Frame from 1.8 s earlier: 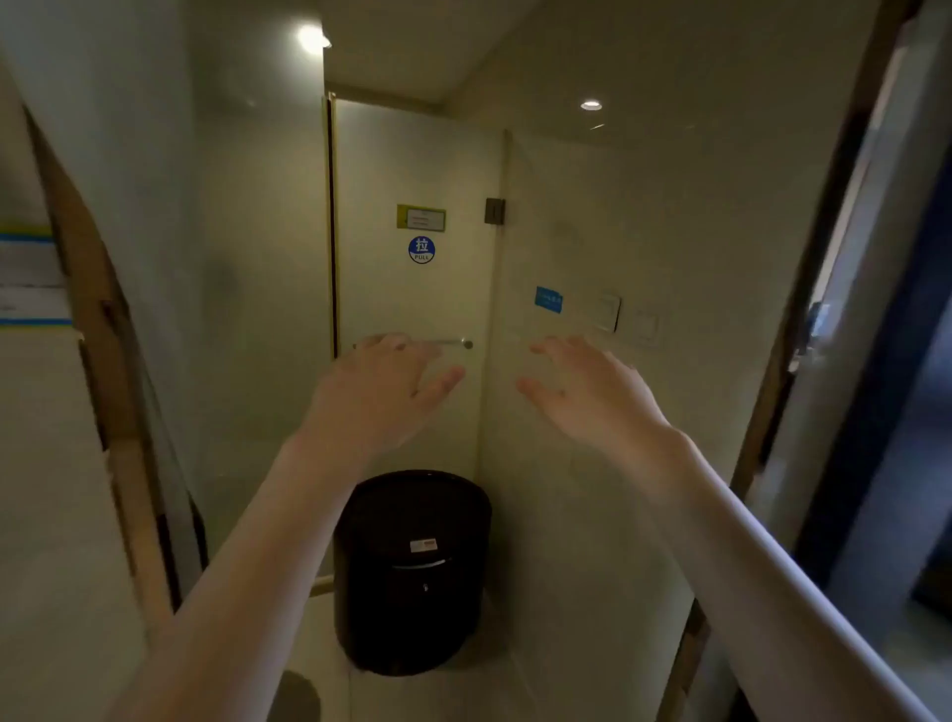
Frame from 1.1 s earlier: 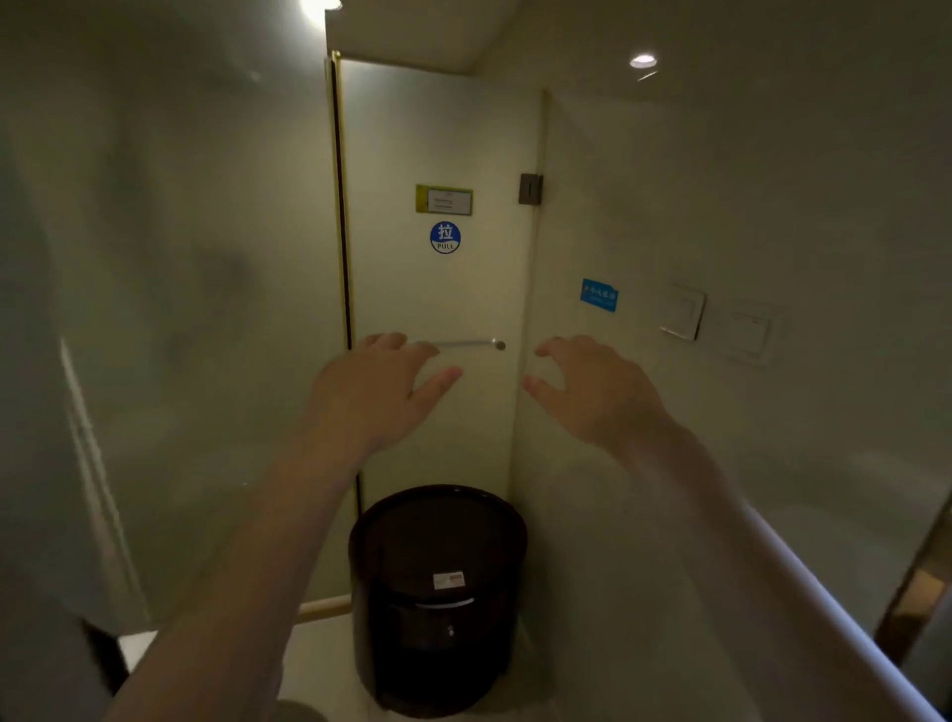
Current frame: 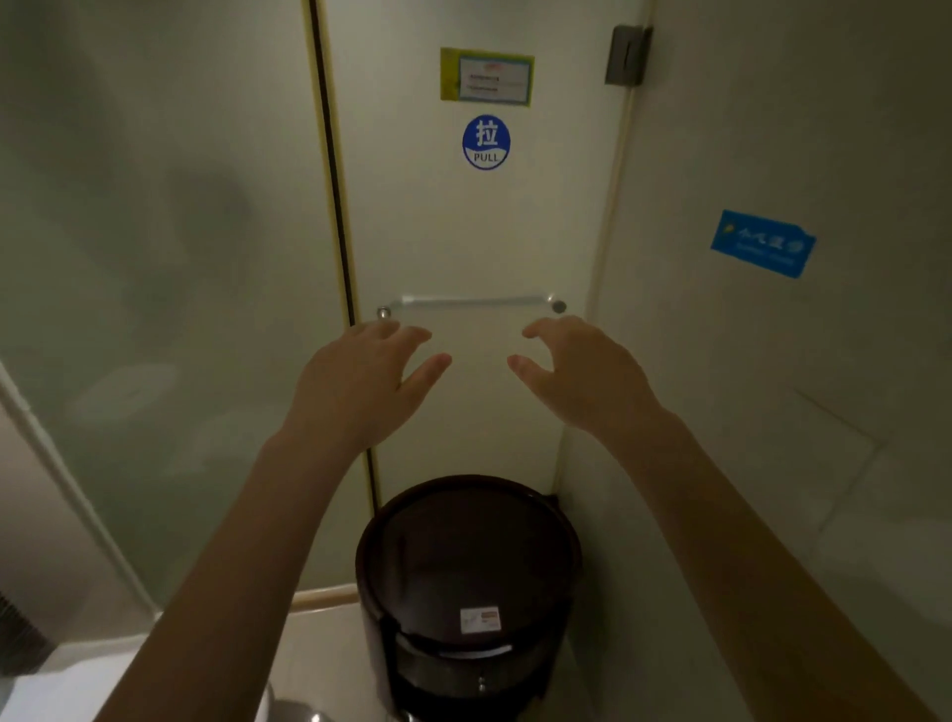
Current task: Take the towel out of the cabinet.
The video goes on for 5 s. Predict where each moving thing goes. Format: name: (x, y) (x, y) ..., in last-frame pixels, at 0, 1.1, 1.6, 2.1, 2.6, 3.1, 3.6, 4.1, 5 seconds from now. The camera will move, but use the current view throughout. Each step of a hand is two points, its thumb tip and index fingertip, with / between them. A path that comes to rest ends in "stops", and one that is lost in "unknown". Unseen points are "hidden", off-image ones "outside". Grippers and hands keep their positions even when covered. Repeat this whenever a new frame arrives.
white folded towel: (478, 652) (478, 652) (478, 652) (478, 652) (478, 652) (478, 652) (478, 652) (486, 684) (485, 684)
dark wooden drawer with metal knob: (476, 676) (476, 676) (476, 676) (473, 673) (474, 670) (478, 690) (481, 715) stops
left hand: (446, 354)/(429, 331) (452, 617)/(440, 587) (454, 651)/(447, 624) (452, 658)/(447, 634) (452, 656)/(447, 633) (452, 656)/(448, 634) (453, 659)/(448, 634) (452, 665)/(444, 661) (475, 678)/(447, 655)
right hand: (510, 353)/(525, 326) (491, 597)/(500, 571) (494, 645)/(502, 636) (479, 672)/(486, 688) (482, 678)/(487, 693) (485, 712)/outside outside (499, 659)/(513, 658) (492, 671)/(514, 655)

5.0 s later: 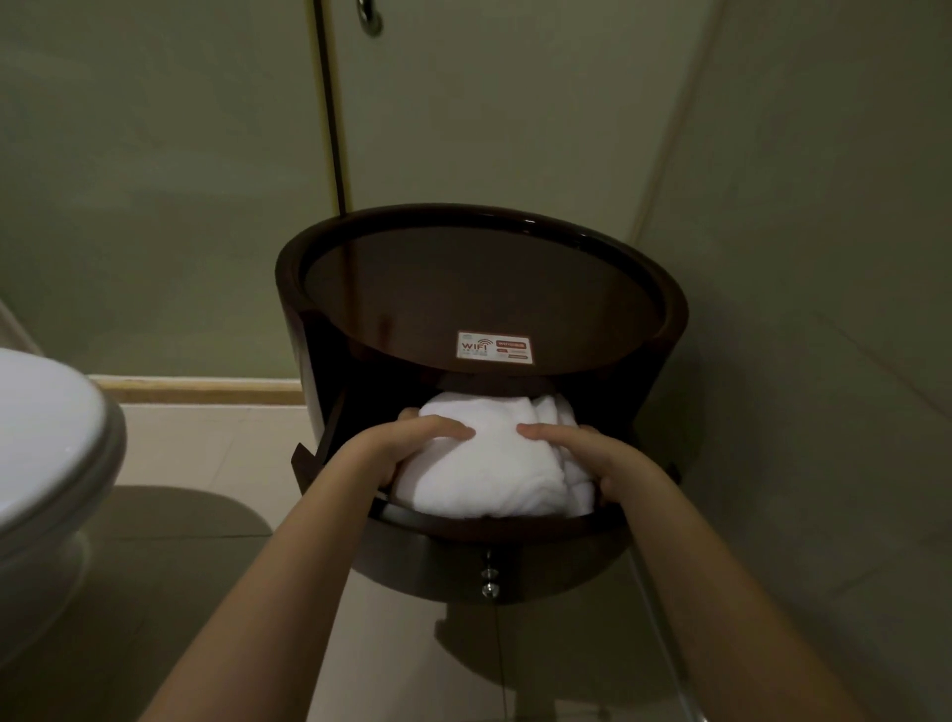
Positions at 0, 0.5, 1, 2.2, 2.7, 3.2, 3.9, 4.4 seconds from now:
white folded towel: (491, 459) (495, 455) (507, 419) (496, 275) stops
dark wooden drawer with metal knob: (486, 539) (486, 539) (486, 539) (486, 539) (486, 539) (486, 539) (486, 539) (472, 509)
left hand: (475, 428)/(428, 414) (476, 408)/(464, 440) (486, 355)/(446, 371) (487, 264)/(428, 201) (490, 271)/(436, 217) (475, 265)/(423, 225) (413, 358)/(405, 351) (415, 372)/(405, 330)
right hand: (509, 425)/(547, 429) (535, 407)/(532, 433) (547, 358)/(556, 396) (537, 272)/(560, 231) (533, 273)/(571, 235) (537, 268)/(579, 242) (495, 441)/(509, 396) (456, 534)/(469, 513)

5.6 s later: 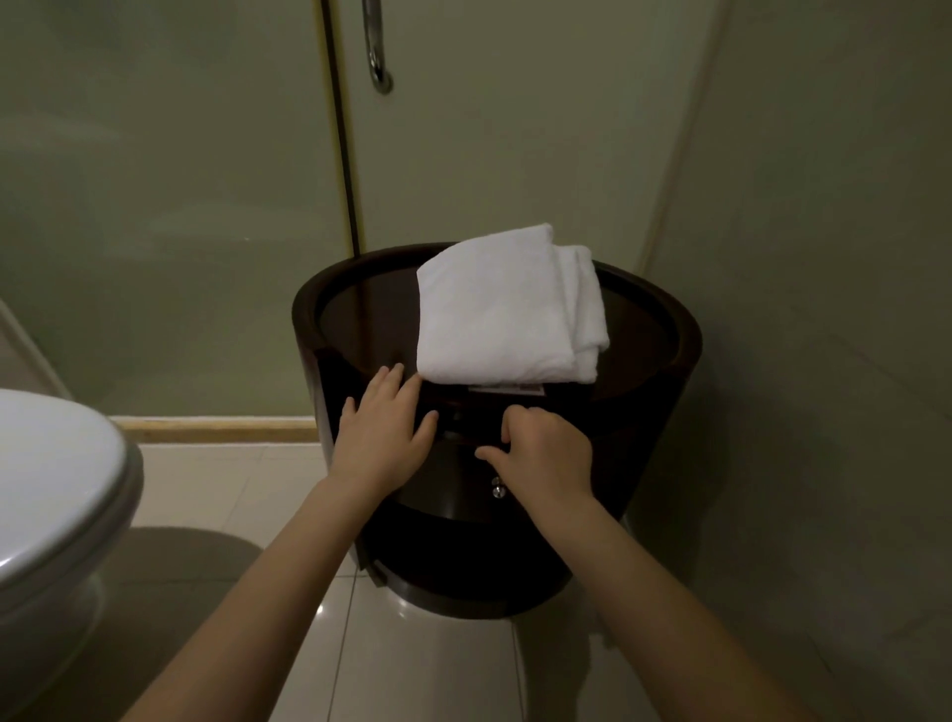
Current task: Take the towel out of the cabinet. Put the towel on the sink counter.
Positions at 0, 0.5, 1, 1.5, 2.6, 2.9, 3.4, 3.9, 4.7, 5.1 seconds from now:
white folded towel: (510, 310) (510, 310) (507, 310) (507, 308) (476, 231) (478, 70) outside hidden hidden hidden
left hand: (432, 407)/(418, 363) (416, 339)/(417, 337) (465, 297)/(453, 304) (471, 298)/(463, 303) (431, 208)/(427, 230) (414, 34)/(412, 90) unknown
right hand: (475, 444)/(507, 437) (491, 334)/(518, 344) (545, 294)/(588, 298) (542, 303)/(559, 296) (514, 222)/(532, 229) (533, 19)/(558, 95) unknown

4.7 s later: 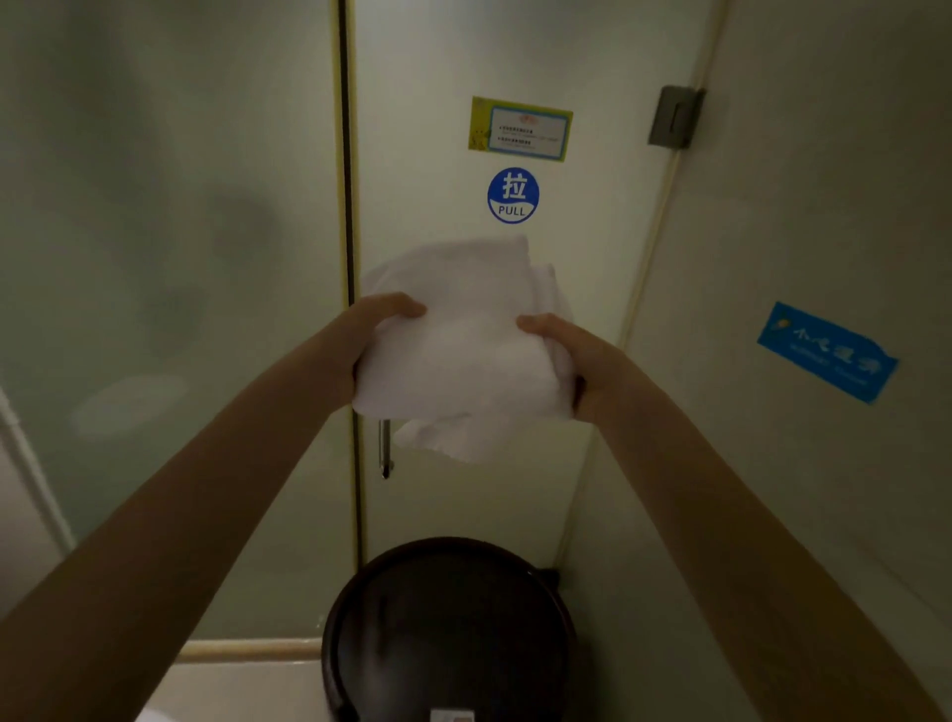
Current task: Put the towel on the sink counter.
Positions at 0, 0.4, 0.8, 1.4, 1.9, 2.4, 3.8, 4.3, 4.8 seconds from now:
white folded towel: (464, 342) (494, 335) (532, 310) (633, 314) (826, 401) (925, 431) hidden hidden hidden
left hand: (425, 312)/(433, 320) (461, 301)/(465, 311) (497, 276)/(507, 283) (605, 269)/(613, 286) (778, 332)/(782, 355) (882, 345)/(863, 359) unknown
right hand: (511, 329)/(501, 326) (539, 317)/(525, 316) (576, 297)/(566, 301) (685, 307)/(683, 314) (933, 399)/(924, 413) outside unknown

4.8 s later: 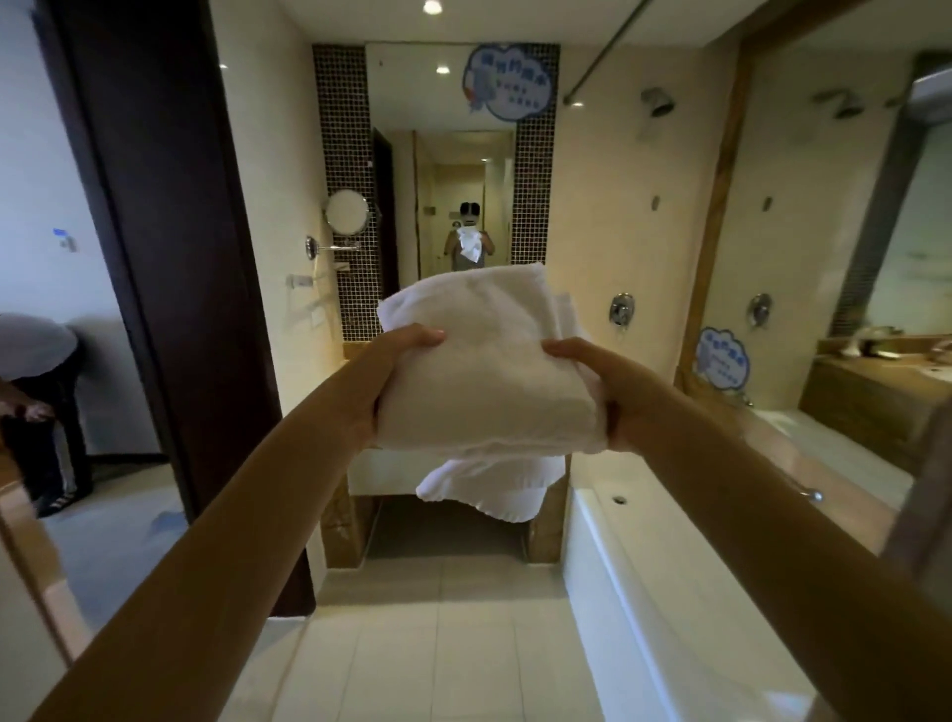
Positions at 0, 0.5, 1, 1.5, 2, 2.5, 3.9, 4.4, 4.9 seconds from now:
white folded towel: (488, 380) (485, 393) (528, 388) (540, 385) (509, 363) (475, 341) (504, 303) (497, 289) (484, 281)
left hand: (449, 337)/(437, 357) (447, 344)/(428, 367) (490, 346)/(474, 366) (505, 345)/(485, 366) (480, 325)/(468, 341) (449, 311)/(448, 326) (487, 283)/(489, 293) (483, 270)/(486, 278) (470, 262)/(472, 271)
right hand: (537, 363)/(546, 377) (537, 374)/(551, 389) (580, 368)/(584, 383) (591, 363)/(589, 378) (550, 341)/(550, 356) (506, 321)/(514, 341) (526, 291)/(526, 304) (518, 280)/(518, 293) (502, 272)/(503, 285)

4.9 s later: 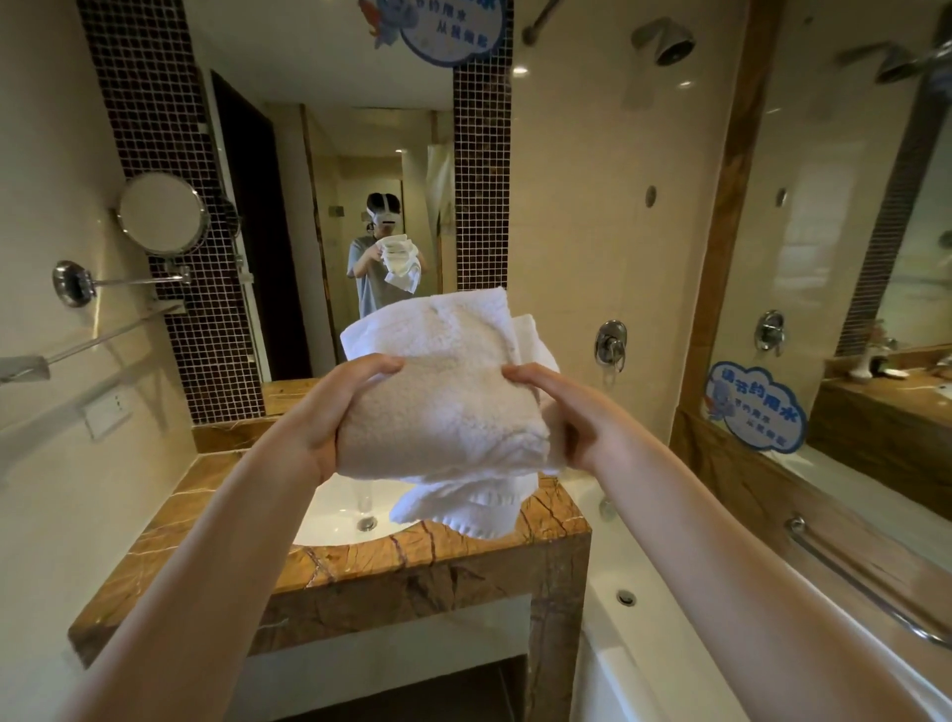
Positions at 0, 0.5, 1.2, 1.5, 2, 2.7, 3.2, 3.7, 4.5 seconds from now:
white folded towel: (449, 402) (436, 367) (441, 329) (436, 323) (425, 312) (442, 308) (453, 343) (464, 389) (475, 433)
left hand: (405, 358)/(413, 374) (404, 334)/(410, 351) (415, 303)/(415, 313) (412, 299)/(411, 309) (404, 289)/(406, 298) (423, 293)/(424, 301) (438, 335)/(438, 338) (451, 382)/(447, 387) (460, 431)/(456, 427)
right hand: (500, 375)/(498, 403) (474, 346)/(476, 368) (469, 311)/(465, 327) (462, 306)/(458, 321) (447, 301)/(445, 313) (461, 300)/(458, 310) (468, 339)/(469, 341) (481, 386)/(485, 385) (488, 428)/(496, 429)

